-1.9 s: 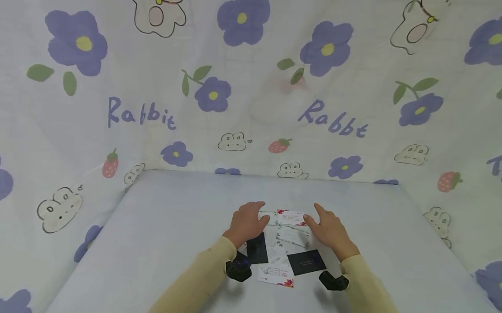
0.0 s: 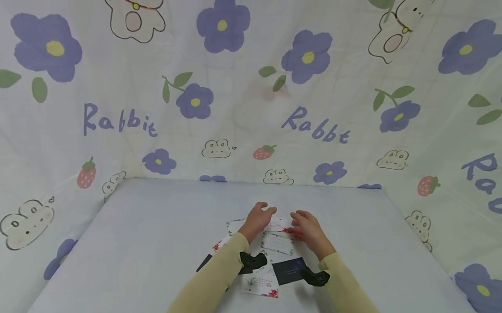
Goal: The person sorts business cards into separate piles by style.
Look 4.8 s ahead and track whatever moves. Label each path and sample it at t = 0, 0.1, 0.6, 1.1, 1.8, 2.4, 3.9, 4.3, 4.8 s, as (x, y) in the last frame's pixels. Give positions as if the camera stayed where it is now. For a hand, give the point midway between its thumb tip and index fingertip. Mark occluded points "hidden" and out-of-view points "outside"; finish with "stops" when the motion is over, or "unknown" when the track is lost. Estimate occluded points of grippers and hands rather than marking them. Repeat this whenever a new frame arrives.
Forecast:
white business card with red flowers: (279, 225) (279, 226) (277, 225) (274, 224) (270, 227) (271, 227) (230, 246) (186, 258) (189, 259)
dark navy business card: (205, 263) (205, 263) (205, 263) (205, 263) (205, 263) (205, 263) (205, 263) (205, 263) (213, 283)
left hand: (273, 201) (273, 200) (268, 199) (267, 200) (264, 204) (261, 202) (216, 220) (176, 229) (180, 231)
right hand: (294, 207) (295, 208) (297, 208) (294, 209) (289, 209) (290, 208) (258, 223) (222, 228) (224, 229)

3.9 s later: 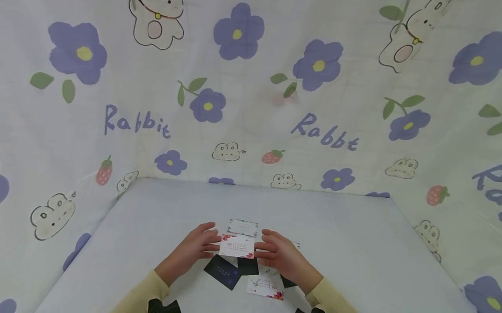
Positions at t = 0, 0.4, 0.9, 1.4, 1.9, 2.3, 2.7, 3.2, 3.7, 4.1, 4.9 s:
white business card with red flowers: (238, 246) (194, 256) (198, 257) (198, 261) (197, 265) (210, 265) stops
dark navy business card: (223, 271) (223, 271) (223, 279) (221, 286) (222, 288) (235, 288) (239, 288) (240, 283) stops
left hand: (224, 221) (186, 228) (189, 229) (191, 231) (186, 237) (199, 236) (202, 237) (200, 239) (199, 239) (194, 236) (223, 230)
right hand: (265, 225) (230, 229) (232, 230) (232, 234) (230, 236) (241, 236) (242, 236) (240, 238) (240, 240) (244, 243) (257, 237)

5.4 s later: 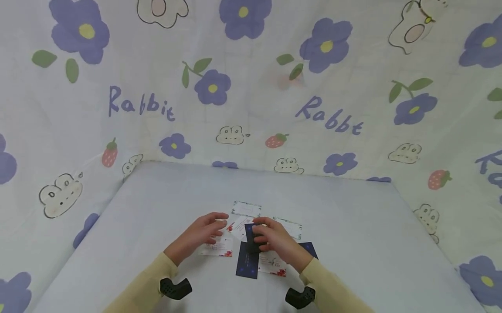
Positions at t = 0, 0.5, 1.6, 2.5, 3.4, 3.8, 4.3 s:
dark navy business card: (251, 234) hidden (266, 235) (259, 232) stops
left hand: (234, 214) (237, 212) (241, 208) (236, 201) (229, 201) stops
right hand: (257, 218) (247, 216) (255, 201) (257, 196) (262, 198) (260, 200) (255, 209)

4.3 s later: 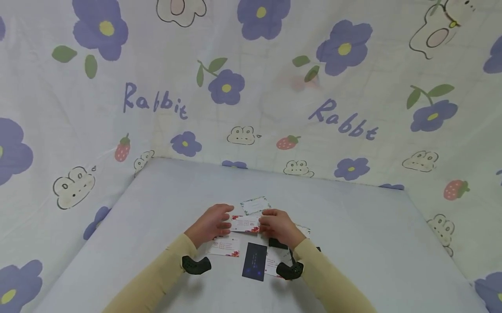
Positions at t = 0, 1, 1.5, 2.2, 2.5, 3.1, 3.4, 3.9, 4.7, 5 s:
white business card with red flowers: (245, 224) (241, 227) (229, 234) (218, 242) (219, 244) (218, 244) (218, 245) (218, 247) stops
left hand: (237, 203) (235, 209) (225, 217) (218, 220) stops
right hand: (263, 211) (259, 214) (249, 223) (240, 225) (243, 224) stops

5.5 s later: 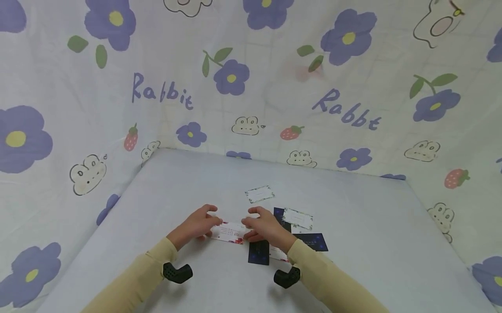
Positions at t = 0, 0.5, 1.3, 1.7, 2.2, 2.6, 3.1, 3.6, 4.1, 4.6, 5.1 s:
white business card with red flowers: (227, 232) (228, 231) (239, 232) stops
dark navy business card: (259, 251) (259, 251) (259, 251) (259, 251) (259, 251) (259, 251) (260, 255) (260, 254) (266, 235) (269, 224) (266, 220)
left hand: (226, 210) (226, 210) (239, 210) (257, 210) (267, 213) (273, 218) (282, 230) (282, 230) (285, 215) (277, 215) (274, 223)
right hand: (249, 210) (250, 208) (283, 212) (295, 217) (301, 222) (299, 224) (291, 225) (292, 225) (298, 224) (304, 231) (303, 232)

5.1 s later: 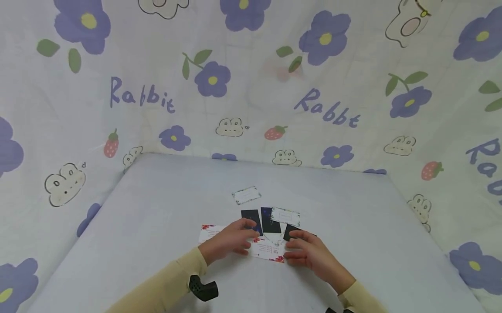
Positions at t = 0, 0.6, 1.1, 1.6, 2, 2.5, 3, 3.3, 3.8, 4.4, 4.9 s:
white business card with red flowers: (267, 250) (266, 251) (265, 251) (264, 250) (266, 251) (262, 253) (253, 249) (243, 242) (225, 235) (218, 233) (216, 233)
left hand: (261, 223) (259, 225) (258, 226) (259, 227) (257, 227) (251, 232) (243, 230) (233, 225) (217, 221) (211, 219) (209, 217)
right hand: (290, 230) (292, 230) (286, 235) (284, 235) (286, 234) (281, 237) (272, 235) (261, 228) (245, 222) (239, 220) (237, 219)

